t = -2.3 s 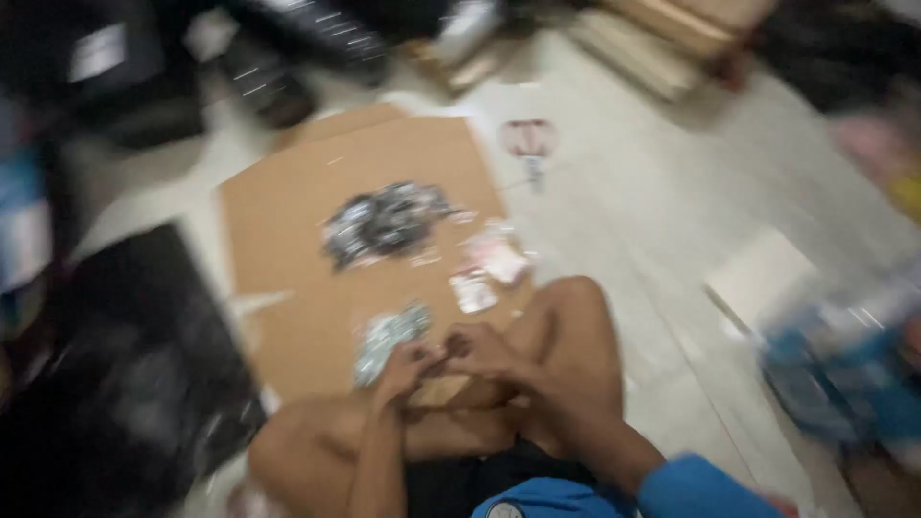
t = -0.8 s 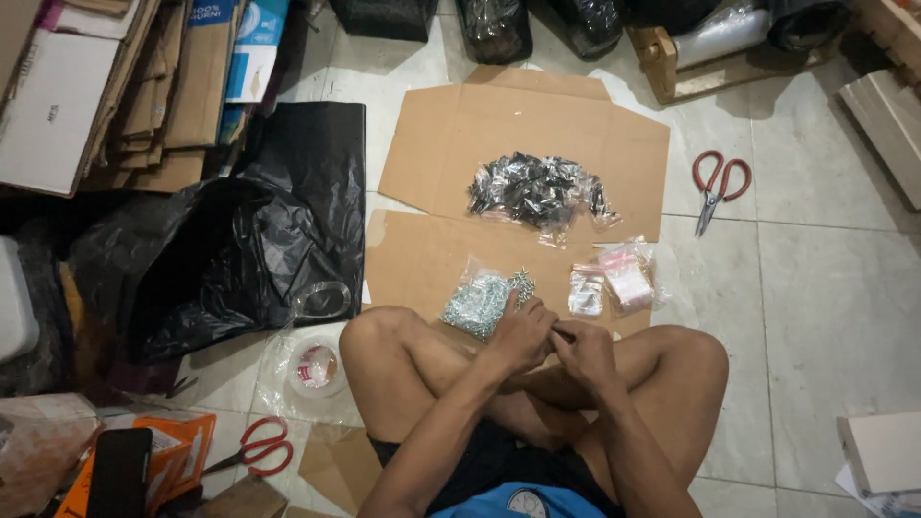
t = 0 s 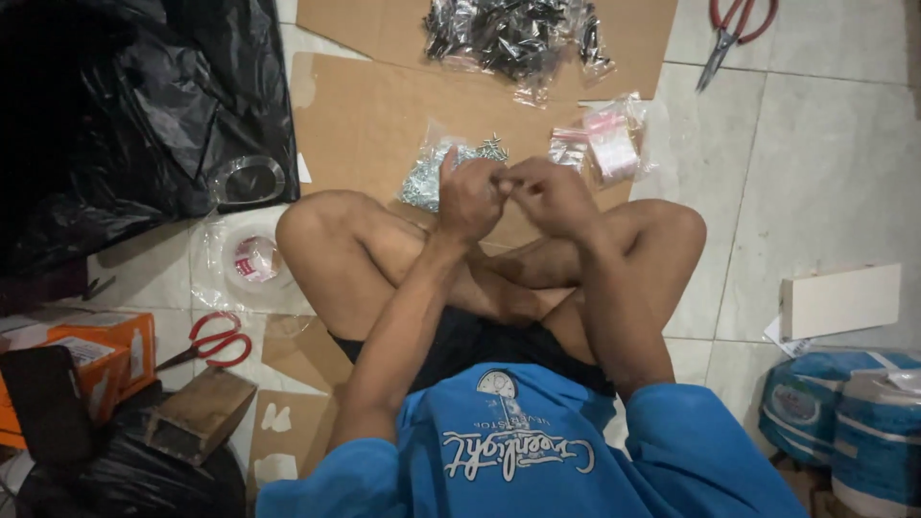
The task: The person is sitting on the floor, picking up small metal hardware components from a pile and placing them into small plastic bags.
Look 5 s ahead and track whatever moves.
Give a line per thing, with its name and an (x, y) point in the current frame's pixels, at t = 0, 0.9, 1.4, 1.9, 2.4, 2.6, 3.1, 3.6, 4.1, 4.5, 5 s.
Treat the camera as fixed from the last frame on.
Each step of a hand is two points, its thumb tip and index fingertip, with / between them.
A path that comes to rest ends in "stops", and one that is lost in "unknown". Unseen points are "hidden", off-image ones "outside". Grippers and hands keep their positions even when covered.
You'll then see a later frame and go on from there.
small clear zip bag: (502, 180) (458, 164) (481, 171) (488, 172) (458, 161) (458, 160) (466, 164) (472, 165) (454, 156) stops
left hand: (514, 182)/(504, 175) (487, 150)/(473, 143) (509, 163)/(494, 151) (502, 162)/(500, 153) (484, 140)/(472, 141) (486, 140)/(472, 142) (491, 144)/(479, 147) (495, 150)/(482, 152) (480, 135)/(467, 139) (477, 135)/(463, 137) (474, 131)/(461, 134)
right hand: (514, 191)/(503, 173) (508, 163)/(507, 163) (527, 149)/(529, 138) (509, 177)/(509, 163) (516, 172)/(511, 165) (514, 165)/(513, 163) (522, 145)/(524, 138) (519, 130)/(514, 121) (510, 159)/(507, 156) (508, 158)/(512, 155) (512, 149)/(516, 145)

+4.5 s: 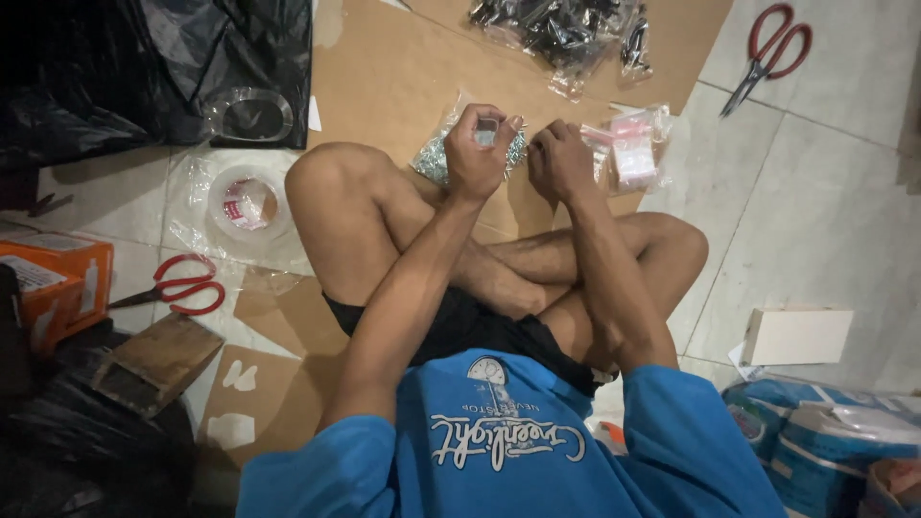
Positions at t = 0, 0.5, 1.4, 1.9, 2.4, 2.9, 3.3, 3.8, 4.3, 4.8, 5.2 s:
small clear zip bag: (486, 135) (484, 134) (513, 149) (502, 151) (495, 141) (494, 139) (496, 142) (524, 155) (490, 139) stops
left hand: (521, 118)/(504, 118) (518, 114)/(502, 114) (535, 140)/(528, 136) (532, 135)/(521, 137) (527, 126)/(511, 125) (527, 124)/(513, 125) (528, 126)/(514, 127) (543, 158)/(535, 147) (522, 121)/(507, 124) stops
right hand: (532, 147)/(536, 145) (535, 139)/(540, 135) (550, 148)/(560, 149) (553, 140)/(557, 133) (524, 177)/(522, 173) (514, 181)/(516, 181) (511, 195)/(516, 189) (526, 167)/(537, 153) (512, 169)/(523, 155) (523, 165)/(520, 158) (545, 146)/(548, 140)

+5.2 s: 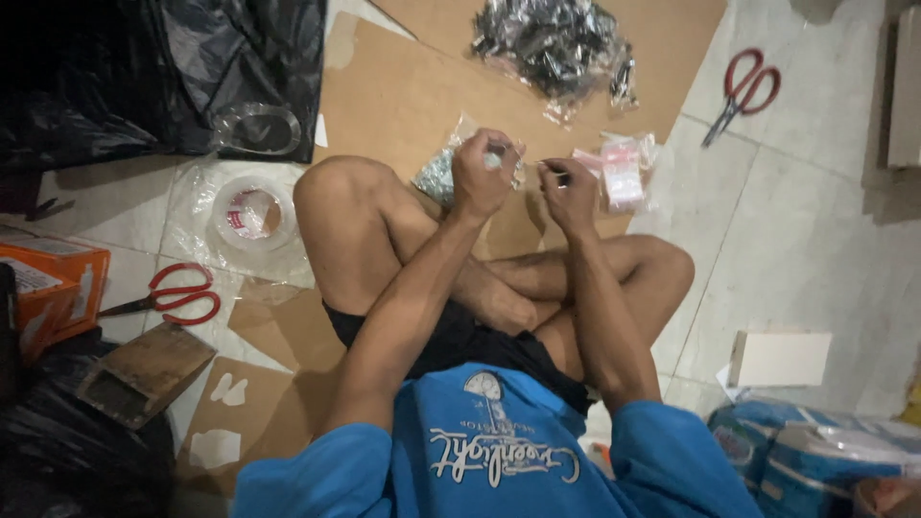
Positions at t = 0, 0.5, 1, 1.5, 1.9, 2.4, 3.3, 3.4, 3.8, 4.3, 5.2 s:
small clear zip bag: (494, 158) (521, 175) (477, 156) (481, 156) (482, 155) (484, 158) (524, 190) (528, 200) (528, 199) (530, 209) (519, 218)
left hand: (520, 145)/(508, 146) (541, 172)/(529, 164) (509, 139)/(496, 144) (514, 136)/(498, 143) (512, 136)/(497, 142) (515, 140)/(502, 147) (535, 192)/(528, 180) (545, 210)/(532, 185) (538, 190)/(535, 180) (537, 194)/(538, 189) (538, 196)/(542, 197)
right hand: (542, 166)/(544, 161) (530, 182)/(532, 179) (530, 192)/(526, 175) (517, 184)/(522, 183) (487, 210)/(494, 211) (487, 211)/(495, 212) (535, 194)/(536, 190) (550, 197)/(550, 195) (556, 195)/(567, 180) (543, 194)/(547, 199) (544, 201)/(548, 204)

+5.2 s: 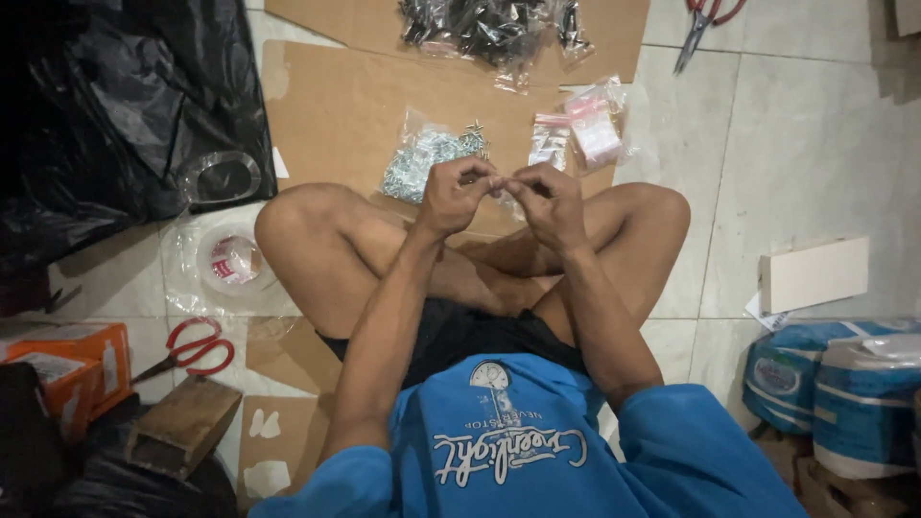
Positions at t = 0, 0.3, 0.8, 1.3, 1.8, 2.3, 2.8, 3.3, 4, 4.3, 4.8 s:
small clear zip bag: (505, 196) (505, 197) (526, 121) stops
small clear zip bag: hidden hidden hidden (547, 132) (627, 115) (615, 108) (635, 104) (665, 103) (664, 91) (642, 93) (544, 173)
loose stack of empty clear zip bags: (548, 142) (548, 142) (548, 142) (548, 142) (548, 142) (566, 134) (563, 141) (563, 149) (590, 139) (596, 146) (596, 146)
pack of pink-striped zip bags: (594, 128) (594, 128) (594, 128) (594, 128) (594, 128) (594, 128) (594, 128) (594, 128) (615, 109) (635, 117) (635, 117)
left hand: (499, 177)/(503, 177) (507, 176)/(510, 177) (507, 188)/(502, 172) (509, 211)/(508, 164) (519, 183)/(516, 143) (558, 180)/(550, 138) (571, 196)/(574, 168) (588, 191)/(569, 156) (618, 189)/(631, 139) (637, 200)/(634, 190) (545, 167)/(540, 161)
right hand: (505, 181)/(510, 183) (509, 179)/(511, 183) (545, 92)/(543, 87) (551, 152)/(560, 143) (626, 134)/(632, 122) (608, 117)/(614, 111) (630, 114)/(636, 109) (657, 112)/(664, 110) (657, 102)/(662, 102) (633, 105)/(643, 110) (542, 182)/(554, 170)

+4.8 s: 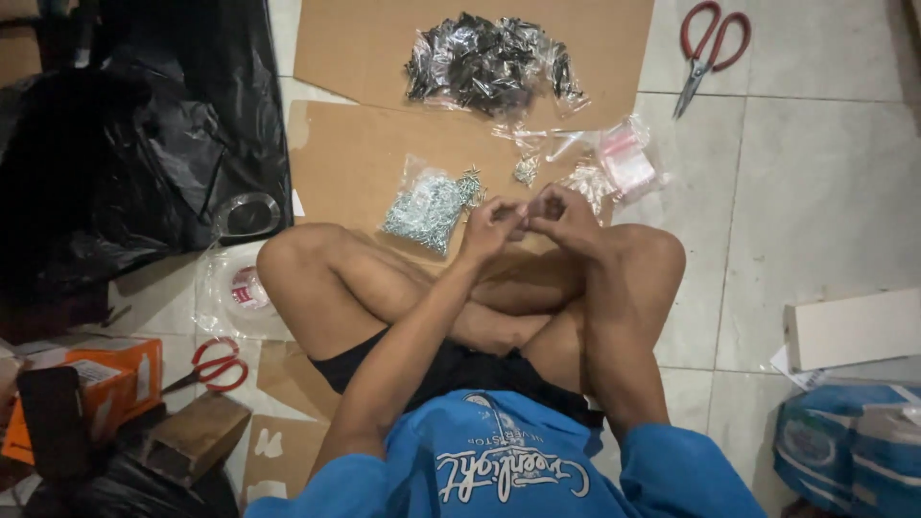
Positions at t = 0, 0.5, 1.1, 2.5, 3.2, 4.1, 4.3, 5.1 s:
small clear zip bag: (528, 214) (502, 238) (512, 218) (492, 223) (505, 233) (426, 198) (442, 202) (436, 206)
left hand: (529, 208)/(527, 203) (496, 227)/(496, 220) (507, 207)/(503, 196) (484, 228)/(476, 237) (507, 233)/(502, 222) (451, 179)/(440, 183) (457, 192)/(451, 190) (461, 189)/(446, 193)
right hand: (525, 223)/(537, 212) (495, 230)/(493, 238) (515, 206)/(516, 196) (503, 218)/(500, 219) (501, 235)/(498, 231) (486, 195)/(478, 193) (492, 182)/(490, 174) (504, 215)/(501, 213)

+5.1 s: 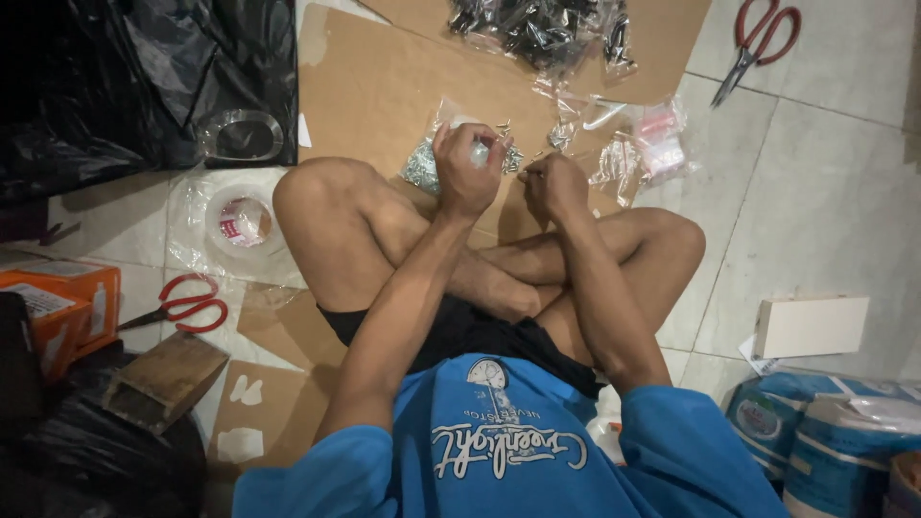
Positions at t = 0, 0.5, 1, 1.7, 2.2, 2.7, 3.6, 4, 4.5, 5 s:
small clear zip bag: (481, 152) (484, 157) (496, 165) (485, 156) (484, 158) (501, 169) (483, 155) (480, 157) (496, 164) (479, 154)
left hand: (512, 139)/(494, 139) (513, 142)/(497, 144) (524, 163)/(507, 155) (518, 144)/(499, 149) (519, 147)/(498, 152) (529, 153)/(509, 158) (508, 143)/(496, 144) (511, 144)/(494, 147) (515, 157)/(500, 155) (508, 139)/(491, 144)
right hand: (531, 173)/(526, 171) (544, 151)/(547, 145) (501, 170)/(505, 157) (533, 161)/(533, 154) (533, 169)/(535, 162) (527, 170)/(532, 163) (520, 149)/(520, 148) (529, 147)/(527, 144) (504, 169)/(501, 159) (517, 161)/(511, 156)

